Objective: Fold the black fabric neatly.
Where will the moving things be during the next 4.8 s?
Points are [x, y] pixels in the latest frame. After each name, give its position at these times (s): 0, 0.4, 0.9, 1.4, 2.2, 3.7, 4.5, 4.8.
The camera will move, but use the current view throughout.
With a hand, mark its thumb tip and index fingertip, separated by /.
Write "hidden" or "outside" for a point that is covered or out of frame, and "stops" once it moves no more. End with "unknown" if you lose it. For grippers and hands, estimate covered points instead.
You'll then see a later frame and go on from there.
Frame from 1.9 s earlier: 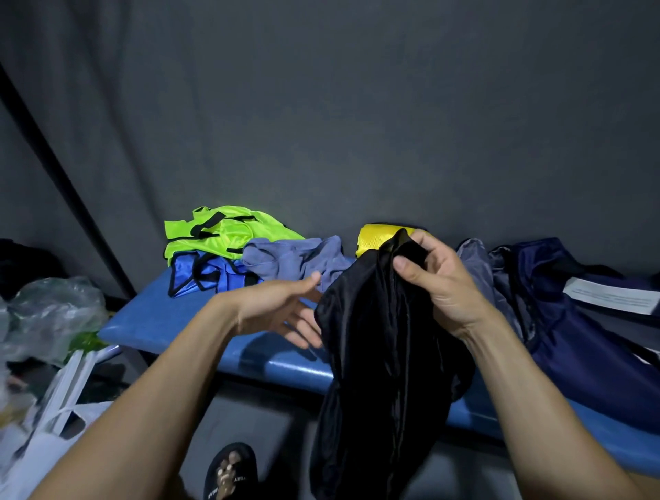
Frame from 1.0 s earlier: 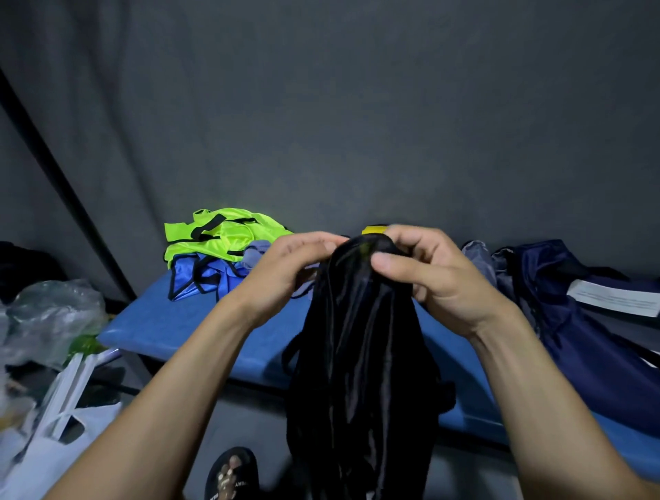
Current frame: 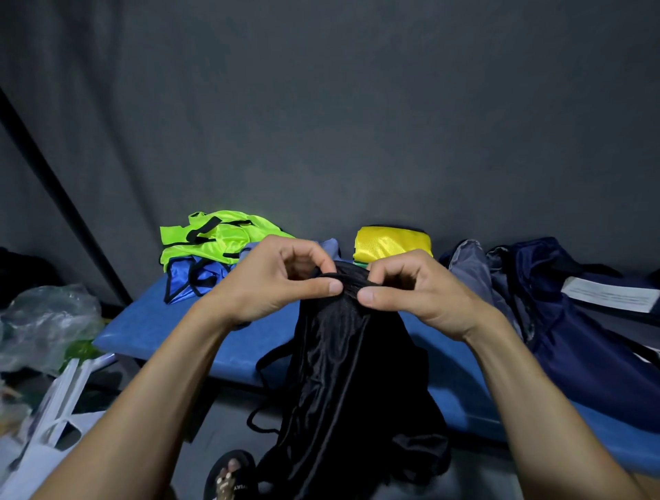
black satin sports bib: [351, 387] [353, 382] [335, 361] [339, 365] [311, 354] [337, 385] [339, 407] [339, 406]
left hand: [338, 288]/[330, 284] [289, 233]/[282, 239] [251, 256]/[256, 254] [251, 258]/[258, 246] [206, 225]/[212, 223] [272, 294]/[261, 303] [354, 277]/[347, 295] [345, 286]/[349, 297]
right hand: [358, 295]/[382, 308] [355, 308]/[389, 319] [403, 279]/[417, 284] [398, 276]/[416, 284] [424, 293]/[428, 290] [416, 293]/[416, 295] [353, 281]/[353, 291] [350, 280]/[354, 291]

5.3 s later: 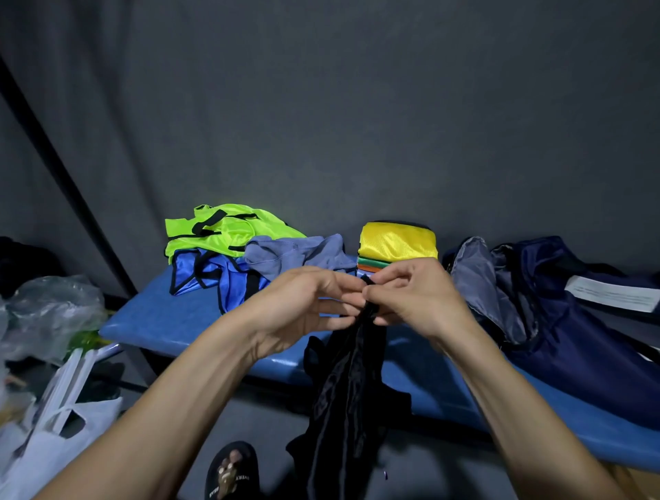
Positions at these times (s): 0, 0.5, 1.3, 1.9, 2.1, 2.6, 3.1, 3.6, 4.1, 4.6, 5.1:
black satin sports bib: [348, 402] [386, 372] [375, 371] [376, 377] [377, 372] [372, 366] [373, 369] [368, 366] [374, 370] [370, 372] [350, 372]
left hand: [335, 302]/[370, 297] [344, 287]/[350, 246] [337, 296]/[343, 279] [365, 324]/[361, 317] [361, 313]/[339, 316] [366, 332]/[358, 300] [341, 303]/[330, 304] [330, 301]/[323, 305] [345, 317]/[335, 334] [353, 332]/[317, 319] [285, 276]/[274, 278]
right hand: [363, 294]/[369, 286] [431, 270]/[419, 266] [421, 249]/[414, 244] [418, 248]/[409, 242] [428, 243]/[420, 238] [411, 248]/[402, 241] [416, 253]/[407, 246] [408, 249]/[400, 244] [408, 249]/[399, 244] [409, 252]/[400, 248] [403, 255]/[396, 251]

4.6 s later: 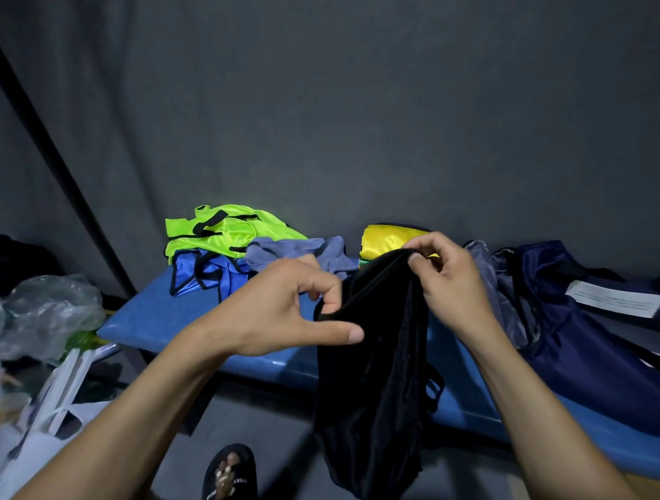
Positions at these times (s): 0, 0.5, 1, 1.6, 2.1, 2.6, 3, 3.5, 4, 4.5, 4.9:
black satin sports bib: [373, 376] [353, 376] [372, 380] [365, 377] [351, 378] [337, 342] [316, 363] [331, 415] [345, 423] [456, 479] [433, 256]
left hand: [358, 336]/[322, 323] [288, 278]/[278, 281] [341, 327]/[337, 307] [314, 301]/[296, 300] [311, 299]/[299, 301] [263, 119]/[239, 146] outside outside [270, 55]/[232, 99] [570, 182]/[533, 247] [250, 152]/[249, 183]
right hand: [412, 255]/[403, 251] [406, 259]/[399, 254] [403, 262]/[394, 255] [413, 263]/[396, 253] [405, 259]/[393, 252] [444, 152]/[428, 142] [505, 78]/[495, 53] [537, 78]/[510, 39] [486, 113]/[463, 102] [654, 204]/[642, 190] [338, 91]/[332, 83]

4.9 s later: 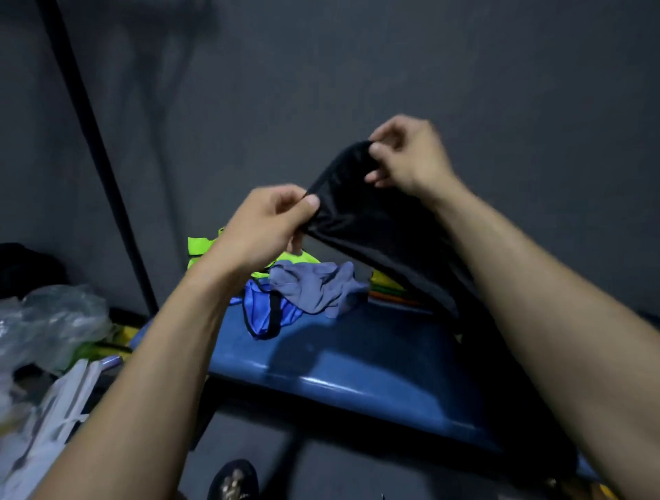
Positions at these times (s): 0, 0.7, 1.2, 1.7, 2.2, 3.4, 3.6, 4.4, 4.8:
black satin sports bib: [454, 289] [334, 344] [334, 327] [358, 334] [343, 319] [351, 314] [350, 311] [347, 316] [351, 324]
left hand: [314, 200]/[312, 224] [229, 295]/[223, 285] [396, 376]/[393, 354] [414, 396]/[412, 385] [404, 329]/[406, 332] [383, 314]/[382, 319] [384, 339]/[386, 334] [419, 323]/[415, 318] [436, 346]/[437, 342]
right hand: [377, 151]/[374, 146] [278, 269]/[268, 250] [459, 321]/[454, 320] [469, 423]/[489, 403] [476, 391]/[479, 385] [509, 323]/[507, 325] [499, 309]/[498, 309] [489, 296]/[484, 297] [486, 309]/[472, 319]

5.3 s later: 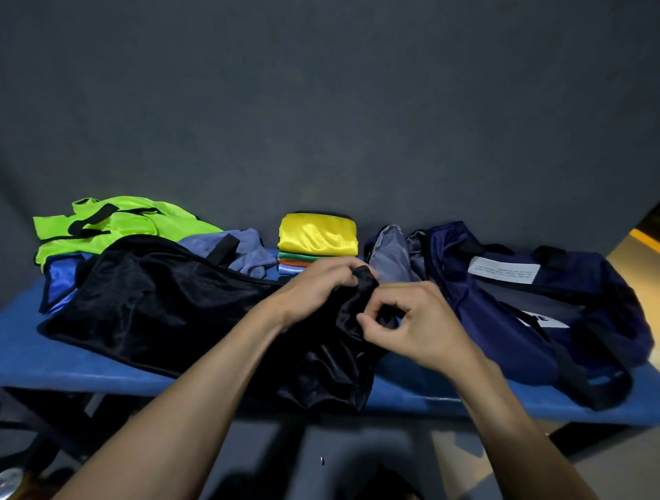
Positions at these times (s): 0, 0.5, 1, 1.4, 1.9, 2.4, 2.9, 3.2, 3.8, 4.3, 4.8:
black satin sports bib: [222, 314] [234, 316] [236, 310] [236, 312] [239, 326] [244, 327] [262, 339] [260, 327] [259, 329] [264, 328] [254, 326]
left hand: [356, 284]/[376, 278] [377, 272]/[385, 247] [372, 250]/[375, 261] [392, 259]/[396, 269] [329, 334]/[329, 314] [312, 346]/[309, 307] [303, 295]/[287, 289] [306, 306]/[298, 289] [299, 290]/[301, 257] [296, 265]/[287, 267] [315, 324]/[315, 308]
right hand: [364, 313]/[374, 322] [387, 278]/[395, 261] [405, 270]/[403, 263] [408, 266]/[412, 263] [423, 280]/[424, 295] [441, 278]/[439, 290] [436, 276]/[430, 284] [433, 274]/[429, 284] [433, 272]/[429, 283] [443, 274]/[436, 284] [443, 276]/[445, 287]

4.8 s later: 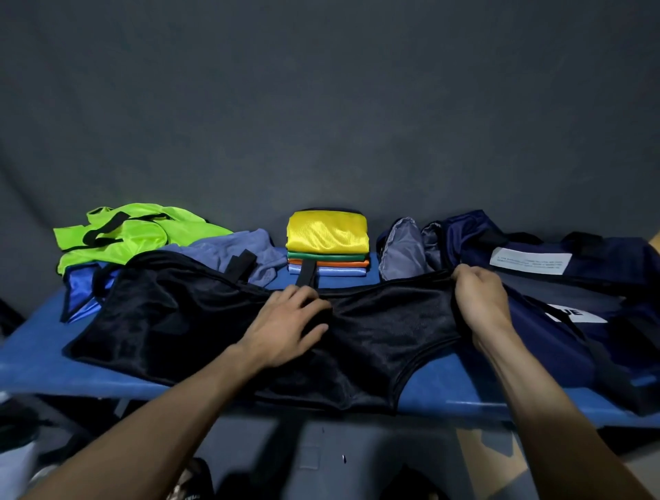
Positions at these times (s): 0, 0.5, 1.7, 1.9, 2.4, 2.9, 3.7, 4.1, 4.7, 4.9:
black satin sports bib: [263, 330] [309, 351] [337, 364] [308, 366] [272, 353] stops
left hand: [325, 326]/[326, 309] [369, 352]/[373, 331] [385, 359]/[394, 328] [293, 314]/[295, 309] [234, 301]/[235, 282] [228, 280]/[229, 283] [228, 275]/[230, 295] [224, 278]/[217, 289] [221, 279]/[215, 293] [215, 277]/[208, 293]
right hand: [460, 272]/[463, 284] [488, 269]/[486, 266] [488, 224]/[488, 232] [402, 212]/[410, 219] [272, 241]/[279, 247] [269, 241]/[274, 246] [318, 301]/[321, 293] [336, 296]/[338, 302] [354, 299]/[341, 296] [358, 304]/[342, 298]

